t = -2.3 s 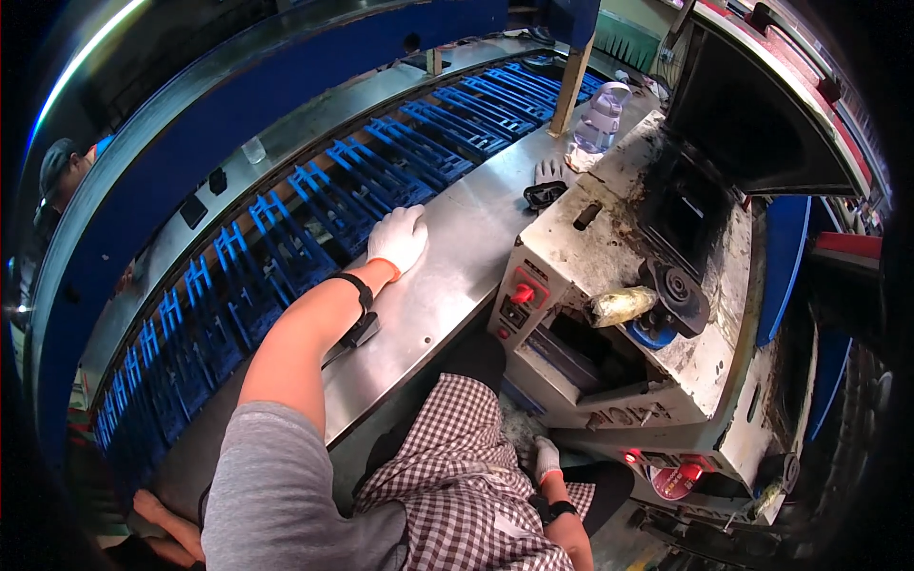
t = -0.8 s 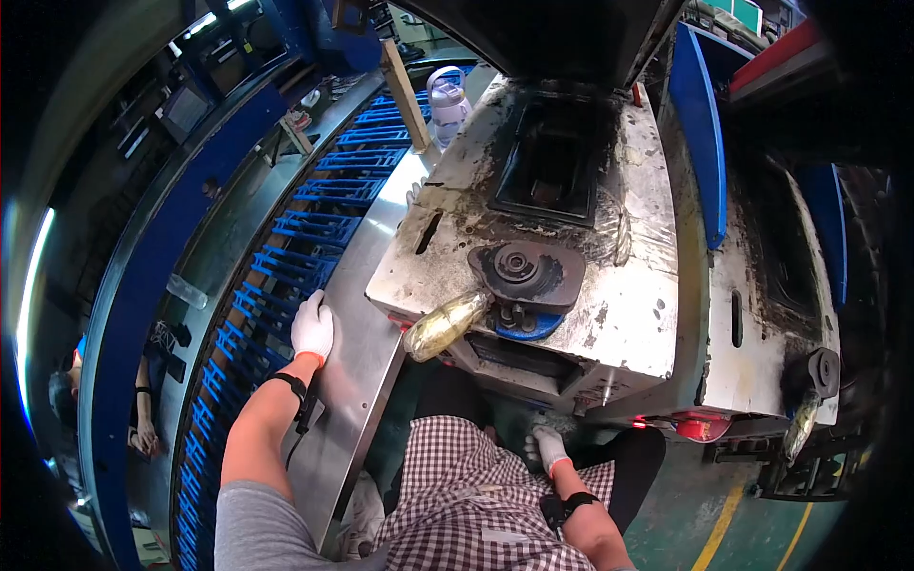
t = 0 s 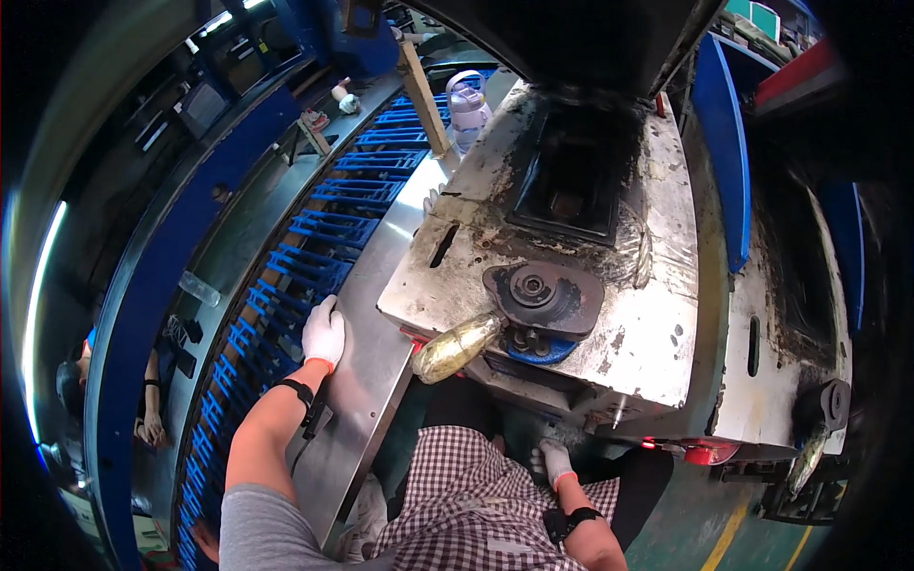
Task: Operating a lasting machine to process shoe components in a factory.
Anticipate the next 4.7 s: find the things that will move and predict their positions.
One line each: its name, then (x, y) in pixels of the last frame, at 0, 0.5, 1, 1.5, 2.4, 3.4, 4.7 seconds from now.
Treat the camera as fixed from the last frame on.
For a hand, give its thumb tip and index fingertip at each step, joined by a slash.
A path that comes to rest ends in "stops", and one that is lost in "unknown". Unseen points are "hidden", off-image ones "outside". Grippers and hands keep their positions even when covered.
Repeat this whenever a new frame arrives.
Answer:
left hand: (336, 312)/(333, 299) (351, 299)/(339, 277) (404, 172)/(388, 139) (433, 107)/(420, 78) (405, 268)/(400, 241) (401, 291)/(400, 269) (379, 264)/(363, 243)
right hand: (542, 441)/(538, 441) (553, 449)/(549, 448) (568, 459)/(563, 455) stops

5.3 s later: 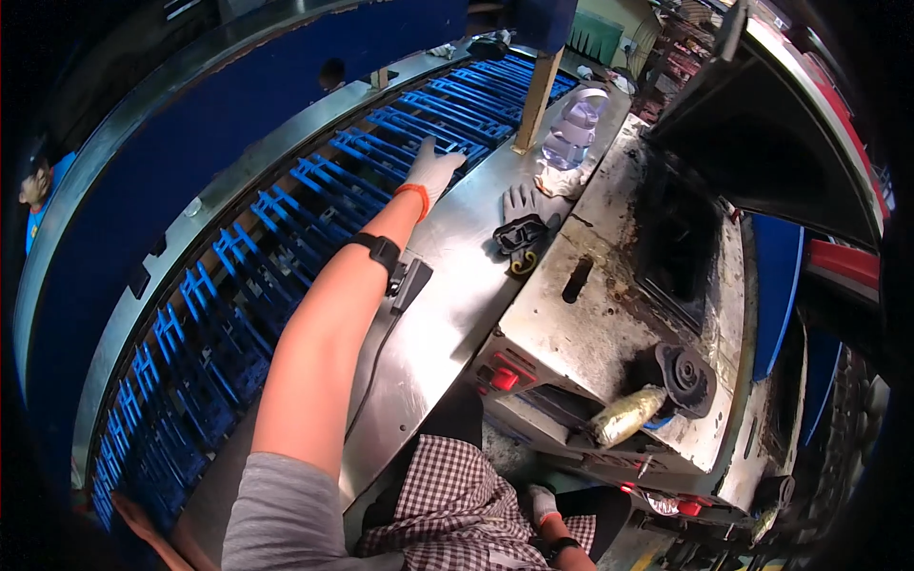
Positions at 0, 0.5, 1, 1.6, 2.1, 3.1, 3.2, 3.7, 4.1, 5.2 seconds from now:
black shoe: (486, 49) (486, 49) (463, 102) (449, 102) (211, 299) hidden hidden hidden hidden hidden
left hand: (455, 157)/(428, 136) (483, 145)/(466, 133) (424, 107)/(447, 119) (445, 131)/(428, 132) (214, 354)/(200, 327) (221, 327)/(213, 313) (270, 341)/(260, 314) (337, 372)/(328, 341) (359, 380)/(367, 356) (378, 339)/(382, 316)
right hand: (531, 486)/(527, 483) (536, 495)/(528, 494) (523, 507)/(521, 498) (527, 491)/(531, 485) (530, 487)/(523, 488) (543, 489)/(541, 485) (535, 487)/(534, 481) (541, 469)/(537, 463) stops

